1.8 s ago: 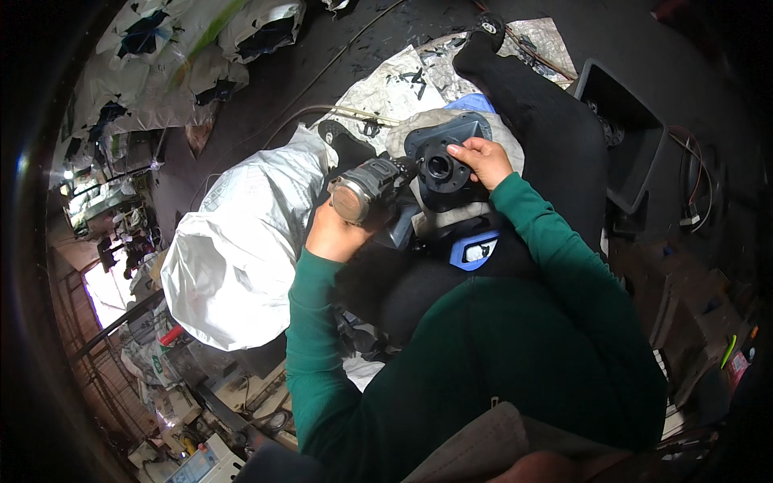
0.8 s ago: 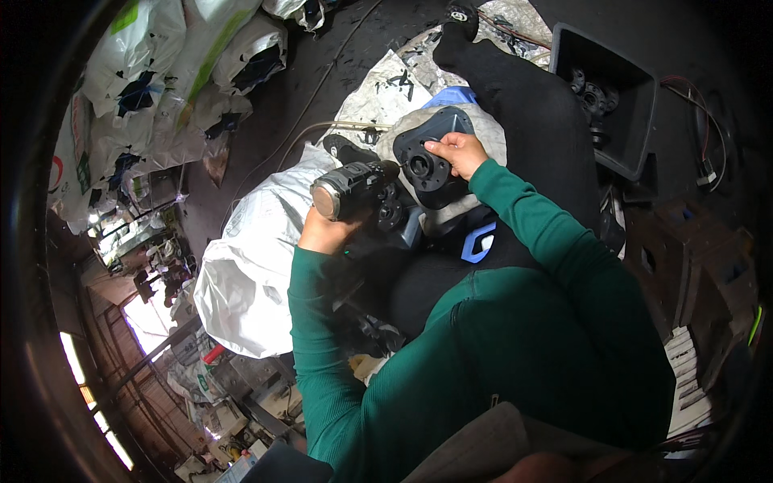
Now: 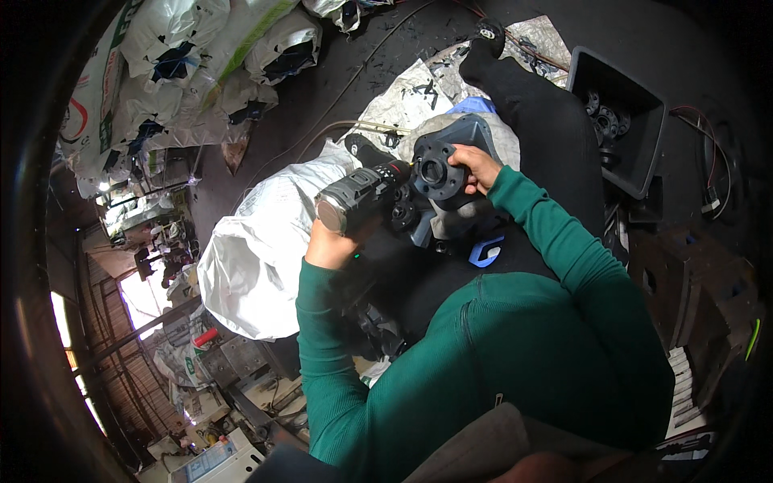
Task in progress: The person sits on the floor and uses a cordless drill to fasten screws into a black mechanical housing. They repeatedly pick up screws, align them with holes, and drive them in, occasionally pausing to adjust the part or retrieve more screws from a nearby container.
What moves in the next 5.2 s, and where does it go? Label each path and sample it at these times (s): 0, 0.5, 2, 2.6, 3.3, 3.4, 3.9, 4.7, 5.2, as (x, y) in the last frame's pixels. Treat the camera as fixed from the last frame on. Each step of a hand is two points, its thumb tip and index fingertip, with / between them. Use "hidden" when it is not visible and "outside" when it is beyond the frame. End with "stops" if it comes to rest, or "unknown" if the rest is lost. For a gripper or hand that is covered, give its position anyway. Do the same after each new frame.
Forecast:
gray cordless drill: (358, 197) (368, 195) (379, 171) (390, 171) (424, 297) (434, 298) (391, 288) (408, 270) (398, 245)
round black flange with holes: (438, 171) (445, 168) (446, 163) (450, 165) (449, 159) stops
left hand: (373, 223)/(365, 194) (382, 222)/(373, 192) (391, 197)/(384, 172) (399, 196)/(392, 172) (428, 308)/(417, 278) (435, 307)/(423, 279) (412, 309)/(396, 281) (421, 279)/(408, 245) (407, 257)/(398, 223)
right hand: (450, 156)/(440, 157) (452, 145)/(441, 141) (447, 144)/(455, 142) (457, 152)/(468, 150) (470, 185)/(484, 177) (464, 183)/(473, 186) (475, 191)/(452, 198) (468, 192)/(459, 183) (476, 179)/(467, 184)

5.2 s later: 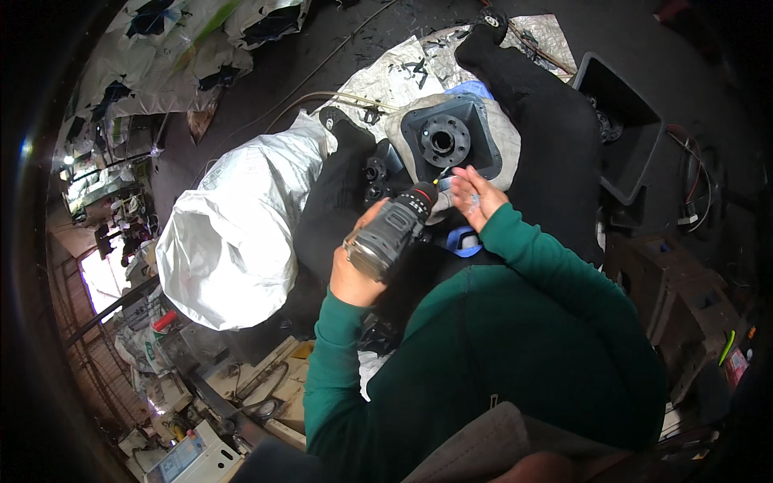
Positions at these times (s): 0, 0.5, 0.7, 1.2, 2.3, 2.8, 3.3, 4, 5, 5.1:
gray cordless drill: (390, 232) (384, 179) (389, 173) (381, 149) (369, 166) (382, 136) (409, 130) (413, 137) (399, 234) (398, 235)
left hand: (398, 245)/(392, 207) (377, 212)/(380, 164) (376, 205)/(382, 166) (373, 184)/(375, 156) (368, 199)/(369, 162) (389, 168)/(386, 139) (392, 157)/(400, 125) (402, 162)/(410, 124) (411, 255)/(405, 221) (411, 256)/(405, 222)
right hand: (470, 166)/(458, 170) (464, 146)/(465, 153) (464, 146)/(465, 150) (462, 148)/(465, 153) (464, 144)/(476, 156) (464, 143)/(472, 156) (460, 147)/(467, 159) (458, 148)/(466, 159) (469, 185)/(452, 176) (468, 183)/(451, 173)

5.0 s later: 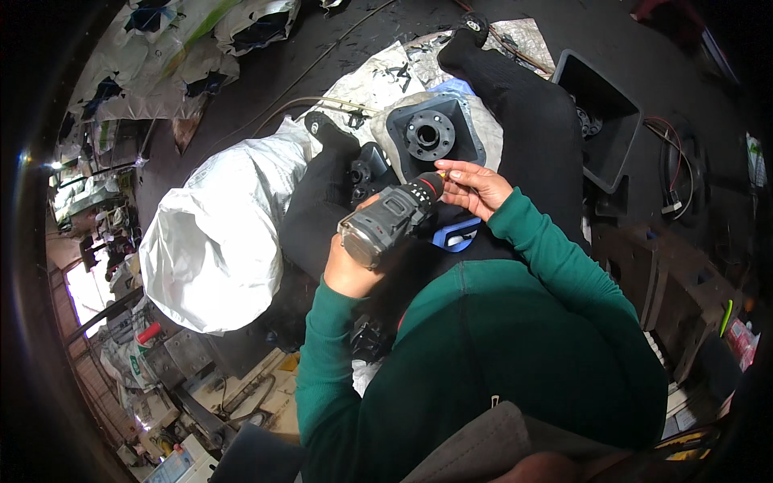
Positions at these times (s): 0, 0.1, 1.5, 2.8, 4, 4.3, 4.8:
gray cordless drill: (388, 220) (387, 221) (414, 231) (411, 161) (385, 250) (391, 244) (382, 215)
left hand: (401, 242)/(394, 207) (401, 242)/(394, 207) (401, 240)/(404, 199) (410, 179)/(418, 142) (397, 263)/(389, 229) (398, 256)/(394, 220) (383, 232)/(384, 190)
right hand: (455, 175)/(438, 167) (454, 173)/(437, 165) (450, 160)/(442, 163) (434, 171)/(432, 174) (448, 178)/(445, 171) (445, 176)/(442, 169) (450, 166)/(444, 172)

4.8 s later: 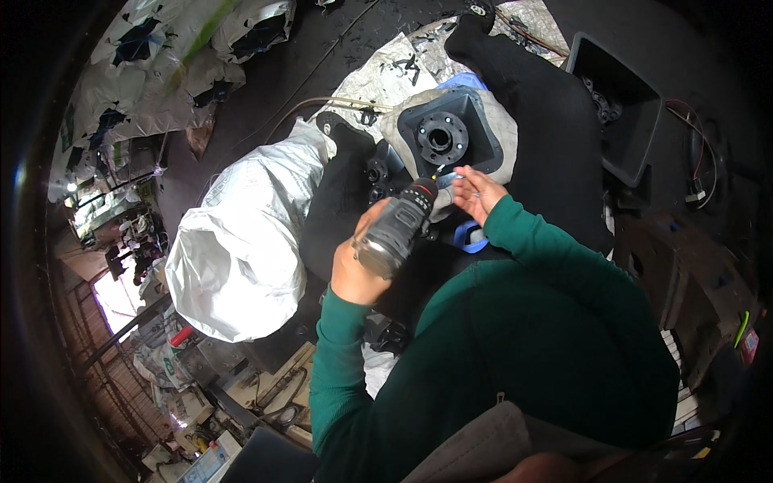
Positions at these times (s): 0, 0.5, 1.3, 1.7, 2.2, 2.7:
gray cordless drill: (394, 232) (380, 197) (387, 196) (396, 189) (395, 187) (439, 290)
round black flange with holes: (441, 138) (442, 138) (442, 139) (443, 137) (442, 142) (425, 148)
square black horn housing: (448, 132) (448, 132) (448, 132) (448, 132) (448, 137) (433, 111)
left hand: (397, 248)/(394, 208) (373, 227)/(377, 185) (383, 233)/(383, 191) (390, 210)/(397, 171) (400, 203)/(403, 170) (432, 304)/(421, 263)
right hand: (464, 167)/(460, 173) (458, 141)/(462, 144) (456, 145)/(454, 148) (455, 143)/(454, 148) (452, 147)/(461, 158) (451, 125)/(456, 127)

